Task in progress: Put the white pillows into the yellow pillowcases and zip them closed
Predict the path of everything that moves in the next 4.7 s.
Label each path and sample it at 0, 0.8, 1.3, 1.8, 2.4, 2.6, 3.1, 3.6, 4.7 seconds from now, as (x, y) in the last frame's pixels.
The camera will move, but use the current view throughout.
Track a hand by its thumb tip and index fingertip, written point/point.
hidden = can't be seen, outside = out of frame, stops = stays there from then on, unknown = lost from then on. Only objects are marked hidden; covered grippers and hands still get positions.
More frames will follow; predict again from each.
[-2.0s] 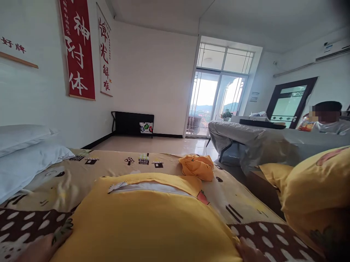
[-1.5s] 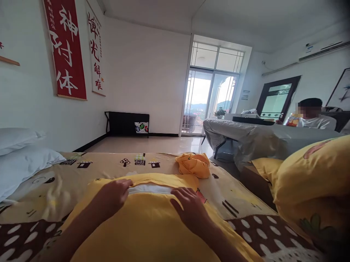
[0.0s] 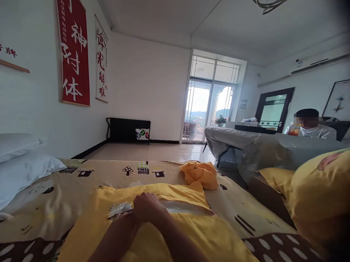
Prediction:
white pillow in yellow zippered pillowcase: (156, 229) (150, 227) (147, 223) (145, 229) (145, 236) (144, 239) (143, 234) (146, 226) (151, 235)
left hand: (137, 220)/(140, 226) (110, 211)/(114, 212) (114, 202)/(110, 210) (112, 204)/(112, 207) (114, 204)/(113, 207) (112, 203)/(112, 205) (103, 213)/(109, 213) (108, 208)/(110, 210) (110, 206)/(109, 211)

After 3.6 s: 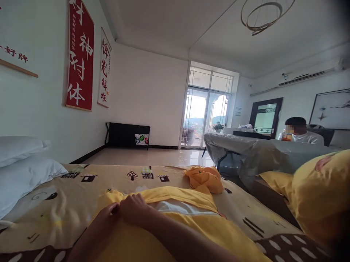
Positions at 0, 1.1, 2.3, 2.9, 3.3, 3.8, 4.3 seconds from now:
white pillow in yellow zippered pillowcase: (161, 230) (169, 238) outside (155, 254) (157, 248) (157, 248) (155, 251)
left hand: (122, 211)/(123, 214) (128, 208)/(125, 214) (130, 211)/(127, 215) (127, 203)/(129, 207) (128, 198)/(127, 204) (121, 200)/(123, 203) (139, 197)/(138, 206)
right hand: (124, 213)/(125, 212) (125, 210)/(128, 203) (130, 216)/(131, 222) (135, 207)/(131, 212) (132, 202)/(133, 207) (151, 202)/(152, 208) (148, 202)/(150, 209)

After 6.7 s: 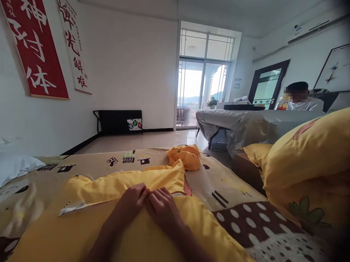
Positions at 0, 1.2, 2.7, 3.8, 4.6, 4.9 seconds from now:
white pillow in yellow zippered pillowcase: (131, 222) (128, 222) (133, 204) (132, 205) stops
left hand: (149, 190)/(146, 199) (149, 187)/(146, 197) (168, 188)/(172, 185) (170, 182)/(170, 188) (174, 186)/(174, 193) (172, 182)/(172, 190)
right hand: (148, 199)/(148, 206) (163, 197)/(165, 203) (178, 186)/(177, 191) (182, 190)/(185, 192) (183, 191)/(183, 192) (186, 186)/(186, 190)

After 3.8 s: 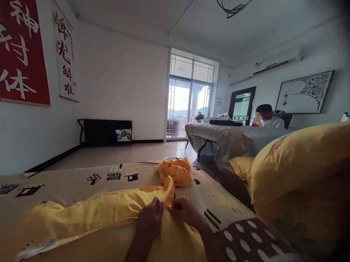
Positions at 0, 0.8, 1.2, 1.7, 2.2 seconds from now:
white pillow in yellow zippered pillowcase: (115, 239) (115, 244) (116, 241) (111, 248) (113, 252)
left hand: (161, 204)/(161, 211) (165, 209)/(165, 217) (163, 204)/(163, 214) stops

